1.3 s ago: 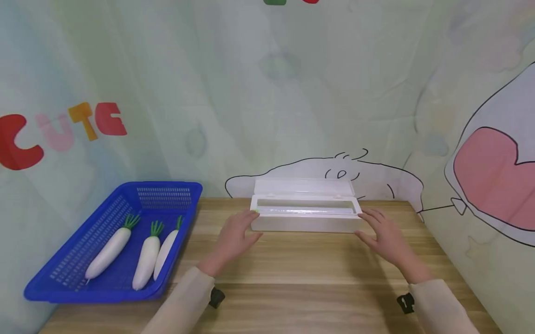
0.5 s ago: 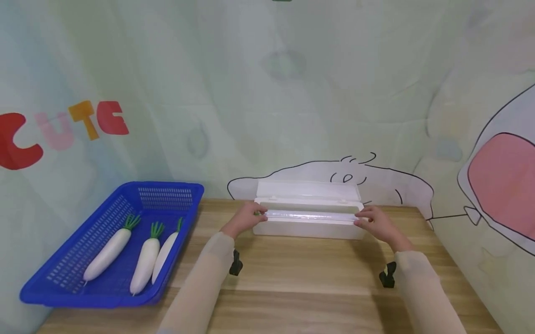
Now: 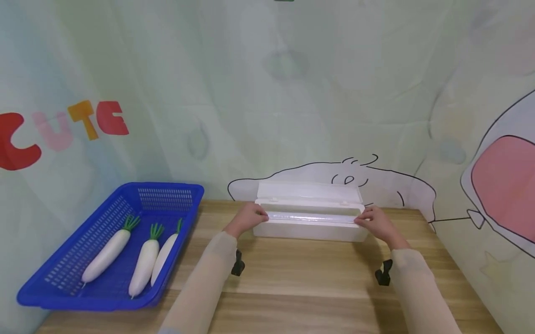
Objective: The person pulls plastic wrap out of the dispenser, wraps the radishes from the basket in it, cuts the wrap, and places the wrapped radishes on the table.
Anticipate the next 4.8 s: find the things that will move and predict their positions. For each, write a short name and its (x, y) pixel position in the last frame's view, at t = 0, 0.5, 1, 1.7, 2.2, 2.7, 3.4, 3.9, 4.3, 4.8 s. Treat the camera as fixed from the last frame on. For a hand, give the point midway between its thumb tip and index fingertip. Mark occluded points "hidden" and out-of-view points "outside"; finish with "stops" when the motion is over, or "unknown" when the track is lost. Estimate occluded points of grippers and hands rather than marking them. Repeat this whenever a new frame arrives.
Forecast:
clear plastic wrap sheet: (311, 219) (311, 218) (311, 214) (313, 213) (313, 212) (313, 212) (313, 211) (313, 209) stops
left hand: (259, 216) (259, 216) (258, 208) (262, 203) (262, 203) (263, 203) (261, 197) (261, 193) (262, 191) (262, 188)
right hand: (344, 221) (345, 216) (345, 212) (346, 208) (344, 207) (343, 205) (346, 200) (346, 196) (347, 194) (349, 191)

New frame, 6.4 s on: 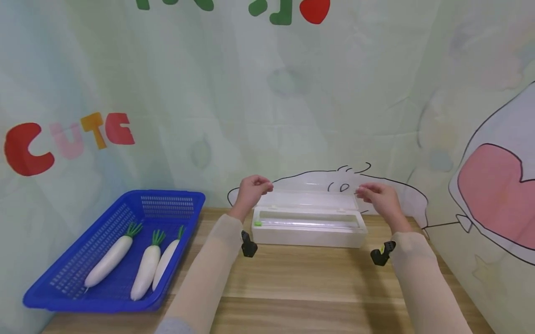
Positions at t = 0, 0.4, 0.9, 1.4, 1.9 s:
left hand: (261, 183) (261, 179) (260, 175) (260, 171) (261, 167)
right hand: (348, 186) (348, 183) (350, 178) (351, 175) (353, 172)

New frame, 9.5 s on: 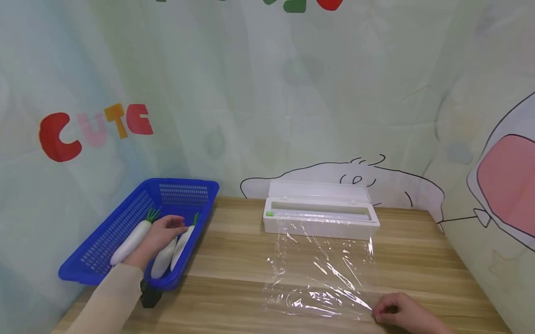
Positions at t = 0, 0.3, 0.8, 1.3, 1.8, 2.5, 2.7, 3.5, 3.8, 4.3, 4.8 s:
white radish with green top: (181, 246) (181, 246) (183, 244) (181, 246) (179, 230) (234, 217) (261, 223) (318, 268) (321, 277) (321, 284) (322, 286)
left hand: (177, 223) (177, 230) (175, 237) (172, 239) (167, 222) (223, 210) (249, 218) (307, 266) (311, 275) (311, 281) (309, 280)

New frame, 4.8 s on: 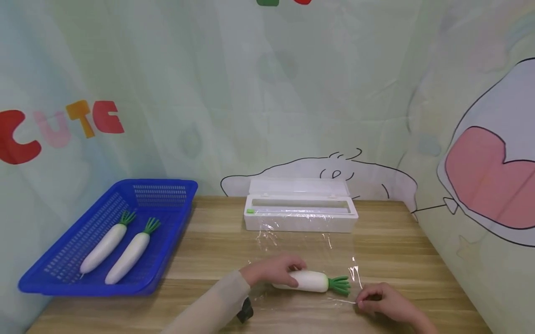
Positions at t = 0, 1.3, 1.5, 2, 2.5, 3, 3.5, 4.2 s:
left hand: (291, 276) (246, 306) (245, 299) (247, 279) (250, 275) (249, 278) (246, 277) (276, 290)
right hand: (348, 302) (348, 302) (348, 298) (344, 283) (341, 280) (340, 283) (347, 279) (333, 277)

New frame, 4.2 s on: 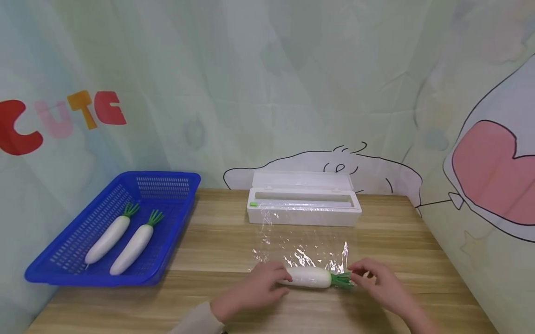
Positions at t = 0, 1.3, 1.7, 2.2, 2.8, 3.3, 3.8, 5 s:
clear plastic wrap sheet: (305, 246) (305, 243) (305, 239) (304, 236) (305, 233) (304, 231) (304, 229) (303, 221)
white radish with green top: (307, 277) (306, 270) (305, 265) (304, 259) (303, 255) (303, 252) (303, 247) (301, 236)
left hand: (279, 283) (287, 273) (288, 264) (286, 260) (286, 250) (285, 250) (283, 245) (277, 232)
right hand: (336, 272) (305, 277) (303, 266) (302, 258) (302, 252) (302, 248) (306, 245) (307, 234)

